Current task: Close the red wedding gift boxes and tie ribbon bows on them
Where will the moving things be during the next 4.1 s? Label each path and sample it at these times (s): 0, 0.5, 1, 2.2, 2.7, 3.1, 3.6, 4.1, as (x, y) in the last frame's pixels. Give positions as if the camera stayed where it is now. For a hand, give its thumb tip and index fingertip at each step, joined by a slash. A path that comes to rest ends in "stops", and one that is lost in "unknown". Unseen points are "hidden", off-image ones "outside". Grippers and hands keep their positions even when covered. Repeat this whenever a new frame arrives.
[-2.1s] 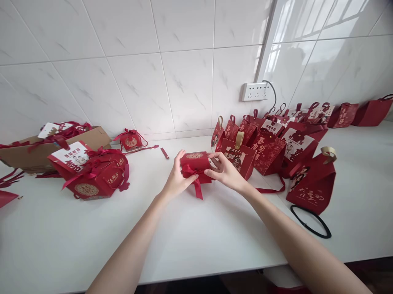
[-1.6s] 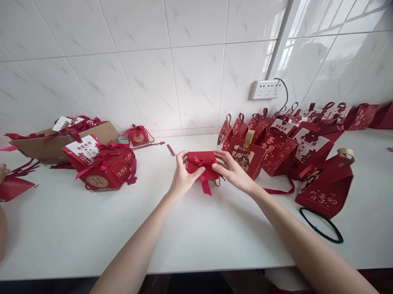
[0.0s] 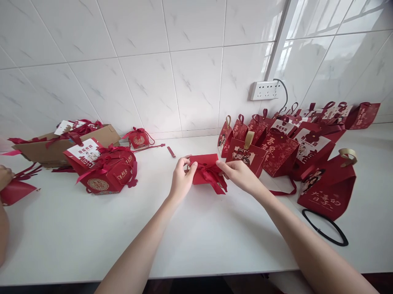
left hand: (195, 163)/(191, 168) (196, 163)/(191, 169) (196, 163)/(193, 170) (194, 163)/(193, 170) (201, 164)/(189, 159) (203, 170)/(188, 156) (198, 177)/(190, 153) (184, 162)/(192, 155)
right hand: (216, 160)/(230, 176) (216, 162)/(221, 169) (219, 158)/(222, 166) (219, 159)/(225, 168) (216, 159)/(220, 167) (222, 153)/(220, 163) (209, 184)/(214, 149) (213, 179)/(219, 145)

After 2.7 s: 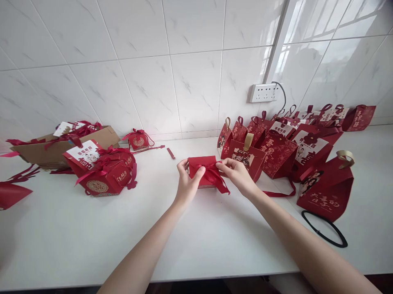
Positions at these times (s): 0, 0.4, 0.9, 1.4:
left hand: (201, 166)/(189, 160) (202, 172)/(188, 158) (198, 179)/(190, 154) (184, 164)/(192, 156)
right hand: (216, 161)/(220, 169) (222, 154)/(219, 165) (209, 186)/(214, 151) (213, 181)/(219, 147)

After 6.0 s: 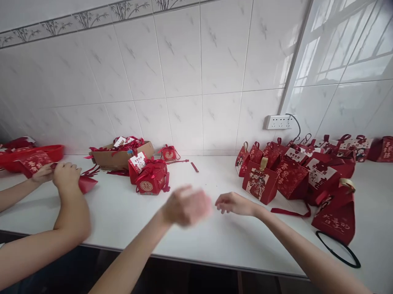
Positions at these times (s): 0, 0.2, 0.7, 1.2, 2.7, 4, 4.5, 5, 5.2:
red hexagonal gift box with petal top and ribbon bow: (150, 180) (155, 176) (147, 173) (232, 177) (221, 179) (225, 184) stops
left hand: (182, 173)/(181, 164) (168, 167)/(155, 160) (159, 171)/(135, 167) (236, 195)/(225, 174) (214, 175)/(215, 176) unknown
right hand: (218, 207)/(217, 209) (217, 187)/(216, 192) (217, 194)/(215, 196) (237, 177)/(238, 171) (238, 191)/(234, 186) (235, 183)/(238, 192) (237, 180)/(234, 189) (230, 191)/(228, 188) (231, 189)/(230, 191)

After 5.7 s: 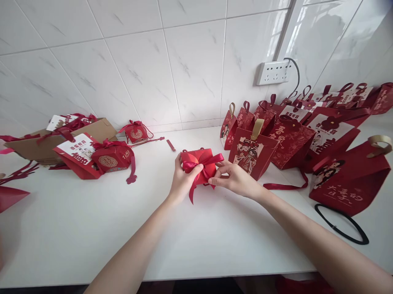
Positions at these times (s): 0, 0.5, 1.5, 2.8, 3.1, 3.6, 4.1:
red hexagonal gift box with petal top and ribbon bow: (199, 167) (200, 168) (201, 169) (209, 172) (207, 172) stops
left hand: (202, 163)/(188, 152) (204, 166)/(183, 155) (206, 167)/(185, 156) (210, 172)/(193, 156) (201, 165)/(191, 156) (191, 163)/(191, 168) (198, 168)/(198, 169)
right hand: (208, 181)/(214, 188) (202, 193)/(215, 205) (197, 221)/(206, 230) (220, 163)/(226, 162) (219, 160)/(226, 166) stops

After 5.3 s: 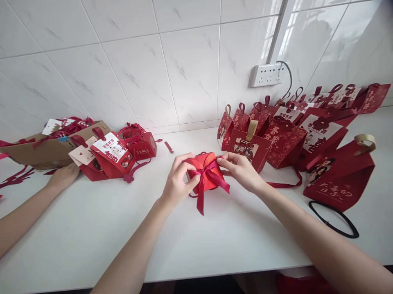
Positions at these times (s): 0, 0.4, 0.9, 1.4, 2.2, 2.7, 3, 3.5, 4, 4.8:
red hexagonal gift box with petal top and ribbon bow: (204, 171) (204, 172) (201, 171) (199, 170) (198, 172) (196, 170) (200, 173) (203, 171) stops
left hand: (197, 172)/(196, 175) (190, 171)/(189, 175) (185, 166)/(182, 170) (199, 166)/(185, 155) (199, 167)/(182, 158) (200, 168)/(181, 157) (203, 172)/(187, 158) (190, 167)/(183, 162) (191, 169)/(189, 162) (191, 163)/(186, 173)
right hand: (217, 157)/(224, 166) (215, 159)/(221, 167) (215, 158)/(221, 167) (213, 166)/(224, 163) (215, 182)/(222, 185) (213, 180)/(225, 188) (213, 165)/(220, 169) (216, 158)/(222, 167) stops

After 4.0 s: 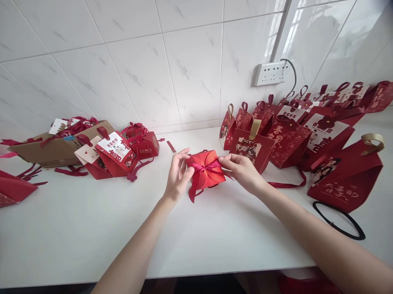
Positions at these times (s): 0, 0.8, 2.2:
left hand: (194, 168)/(191, 162) (193, 163)/(188, 172) (203, 170)/(187, 157)
right hand: (219, 157)/(225, 166) (220, 156)/(226, 165) (210, 176)/(209, 163)

